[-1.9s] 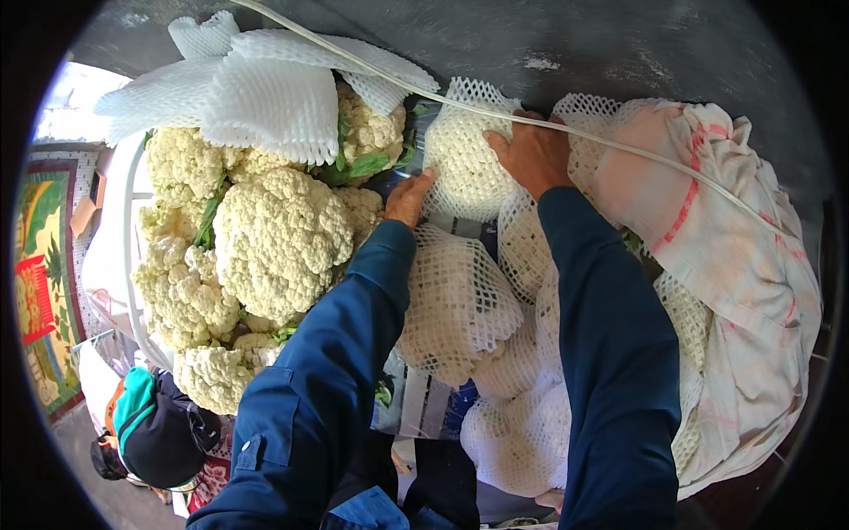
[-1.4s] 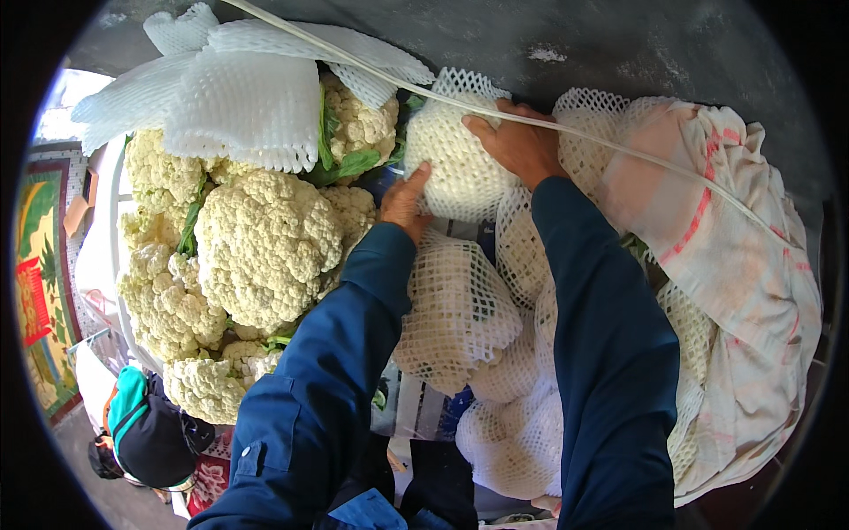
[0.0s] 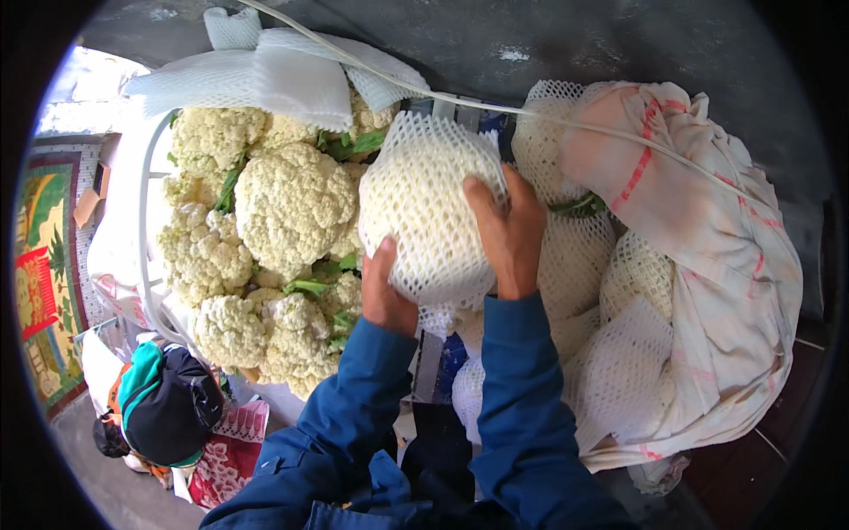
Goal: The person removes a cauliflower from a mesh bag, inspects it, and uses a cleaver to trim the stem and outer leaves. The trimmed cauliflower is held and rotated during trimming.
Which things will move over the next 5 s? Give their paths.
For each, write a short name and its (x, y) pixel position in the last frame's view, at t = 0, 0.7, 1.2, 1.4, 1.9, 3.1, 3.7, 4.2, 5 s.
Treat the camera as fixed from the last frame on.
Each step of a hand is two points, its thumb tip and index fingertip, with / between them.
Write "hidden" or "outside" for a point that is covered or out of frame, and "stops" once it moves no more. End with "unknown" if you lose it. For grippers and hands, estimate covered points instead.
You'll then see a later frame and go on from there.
cauliflower in fine white foam net: (431, 212) (406, 382) (410, 362) stops
large cauliflower in wide-mesh foam net: (448, 315) (448, 315) (448, 315) (448, 315) (448, 315) (444, 225) (433, 148) (441, 137) (444, 137)
left hand: (387, 242)/(398, 217) (381, 414)/(370, 382) (388, 387)/(382, 366) (386, 393)/(377, 370) (382, 342)/(377, 329) (399, 238)/(396, 232) (385, 124)/(365, 123) (398, 120)/(370, 114) (415, 123)/(383, 116)
right hand: (471, 183)/(494, 168) (455, 382)/(456, 378) (443, 359)/(455, 355) (442, 364)/(455, 358) (462, 330)/(473, 321) (496, 180)/(516, 180) (495, 133)/(505, 137) (493, 127)/(504, 128) (496, 136)/(507, 128)

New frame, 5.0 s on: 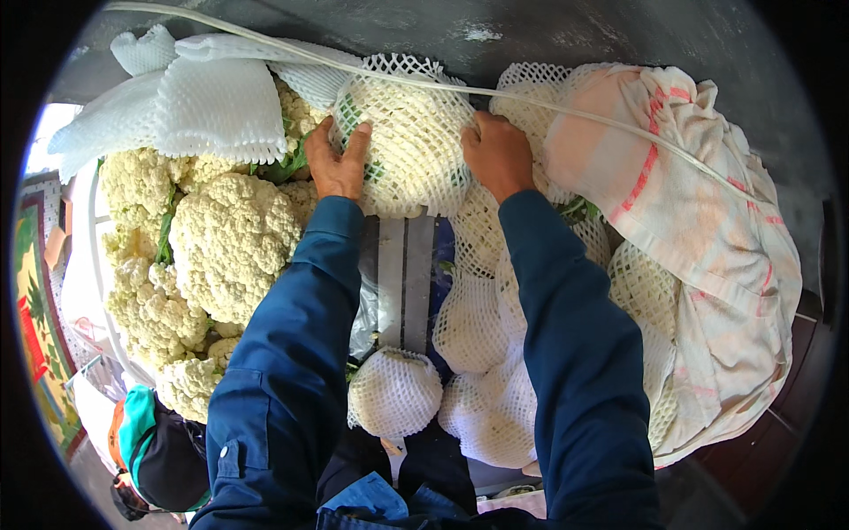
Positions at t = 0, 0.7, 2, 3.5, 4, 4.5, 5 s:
cauliflower in fine white foam net: (394, 392) (394, 392) (394, 392) (398, 389) (396, 385) (409, 324) (410, 270)
large cauliflower in wide-mesh foam net: (403, 138) (418, 133) (423, 125) (419, 132) stops
left hand: (367, 124)/(330, 117) (381, 110)/(354, 102) (379, 127)/(352, 109) (380, 372)/(355, 351) (369, 366)/(358, 353) (358, 299)/(349, 285) (366, 237)/(344, 231)
right hand: (466, 131)/(478, 120) (444, 215)/(463, 201) (423, 224)/(411, 221) (438, 395)/(441, 389) (432, 397)/(431, 388) (459, 333)/(461, 322) (464, 273)/(457, 268)

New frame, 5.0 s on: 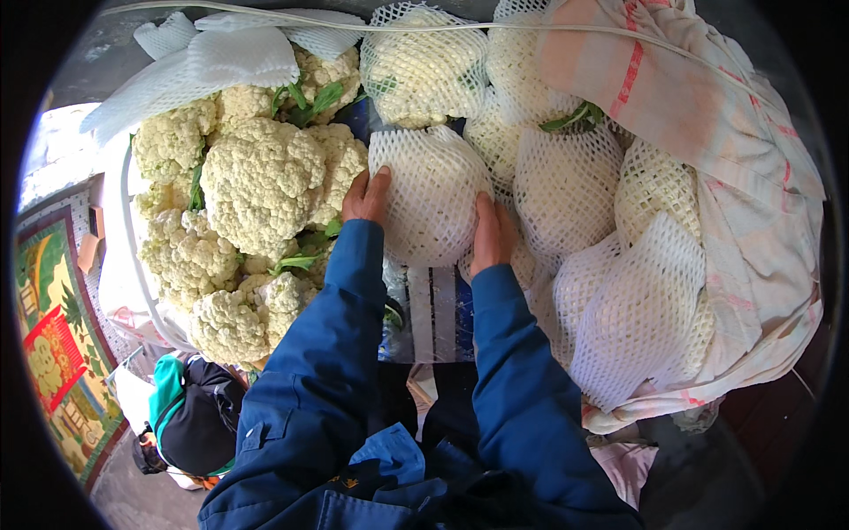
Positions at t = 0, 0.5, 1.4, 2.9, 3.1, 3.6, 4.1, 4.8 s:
cauliflower in fine white foam net: (430, 195) (433, 198) (420, 181) (414, 182) (428, 181) stops
left hand: (385, 168)/(367, 171) (383, 197)/(384, 194) (396, 221)/(410, 211) (404, 244)/(397, 244) (425, 289)/(419, 282) (423, 313)/(420, 304) (406, 319)/(404, 312) (414, 365)/(408, 357)
right hand: (484, 195)/(479, 197) (482, 184)/(495, 177) (422, 136)/(433, 127) (435, 169)/(453, 142) (434, 200)/(456, 172) (437, 337)/(444, 322) (433, 386)/(434, 382) (431, 399)/(435, 393)

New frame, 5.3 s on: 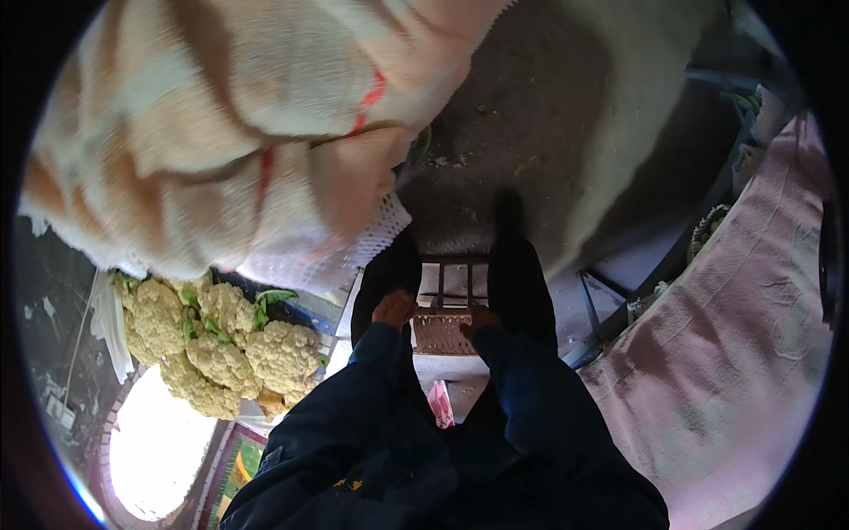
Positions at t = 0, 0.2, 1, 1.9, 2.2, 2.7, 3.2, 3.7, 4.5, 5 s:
bare cauliflower head: (196, 388) (196, 388) (196, 388) (196, 388) (196, 388) (196, 388) (196, 388) (196, 388) (196, 388) (210, 378)
left hand: (409, 300)/(405, 289) (418, 290)/(417, 284) (466, 261)/(469, 250) (482, 247)/(492, 219) (425, 272)/(435, 242) (378, 317)/(377, 297) (370, 316)/(369, 293) (355, 327)/(353, 309) (237, 411)/(226, 408) (219, 401)/(210, 403)
right hand: (459, 326)/(471, 306) (456, 328)/(466, 310) (444, 323)/(449, 305) (434, 286)/(436, 267) (422, 278)/(424, 262) (426, 260)/(429, 249) (441, 247)/(447, 240) (444, 242)/(447, 233) (436, 263)/(436, 241) (321, 316)/(306, 300)

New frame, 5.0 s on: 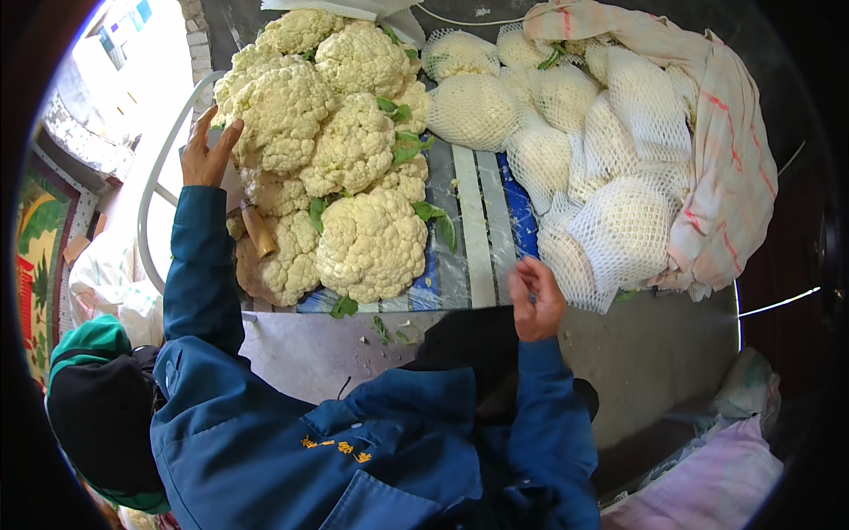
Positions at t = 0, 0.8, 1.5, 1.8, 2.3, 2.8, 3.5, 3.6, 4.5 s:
bare cauliflower head: (281, 115) (281, 118) (273, 123) (276, 115) (453, 202) (510, 265) (542, 328) (540, 336) (537, 358)
left hand: (237, 123)/(215, 107) (241, 128)/(228, 119) (244, 142)/(229, 123) (252, 145)/(225, 120) (435, 244)/(394, 172) (464, 270)/(471, 220) (517, 338)/(514, 283) (513, 338)/(513, 289) (514, 354)/(521, 313)
right hand: (511, 279)/(526, 259) (302, 110)/(339, 78) (287, 124)/(313, 88) (297, 126)/(319, 79) (499, 218)/(520, 179) (564, 290)/(564, 257) (587, 359)/(598, 331) (588, 370)/(596, 340) (579, 387)/(581, 359)

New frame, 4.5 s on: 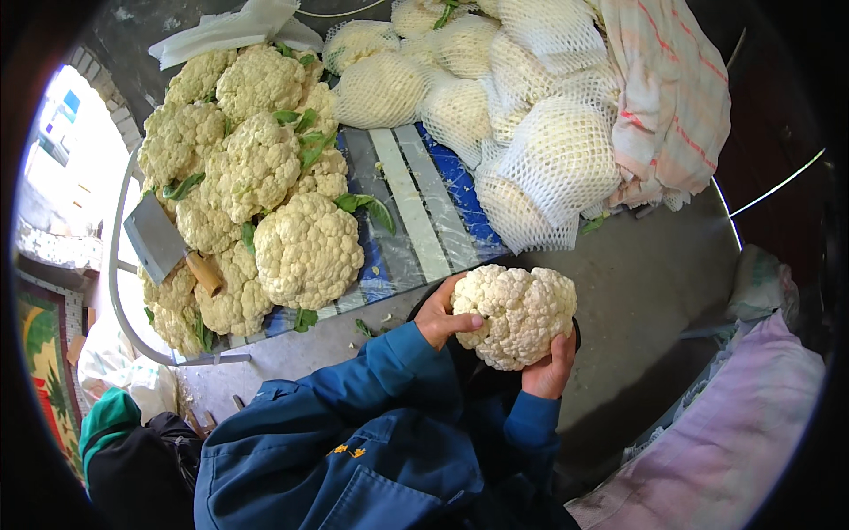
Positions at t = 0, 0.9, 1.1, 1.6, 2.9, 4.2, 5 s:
bare cauliflower head: (513, 315) (518, 298) (516, 295) (513, 293) (517, 328) (523, 348) (526, 335)
left hand: (481, 319)/(480, 274) (489, 305)/(482, 253) (479, 289)/(477, 255) (464, 278)/(476, 259) (473, 338)/(475, 284) (473, 354)/(489, 311) (479, 317)/(485, 294)
right hand: (564, 335)/(562, 304) (579, 316)/(568, 288) (579, 315)/(566, 288) (578, 309)/(563, 282) (548, 365)/(556, 319) (545, 392)/(563, 338) (525, 373)/(550, 329)

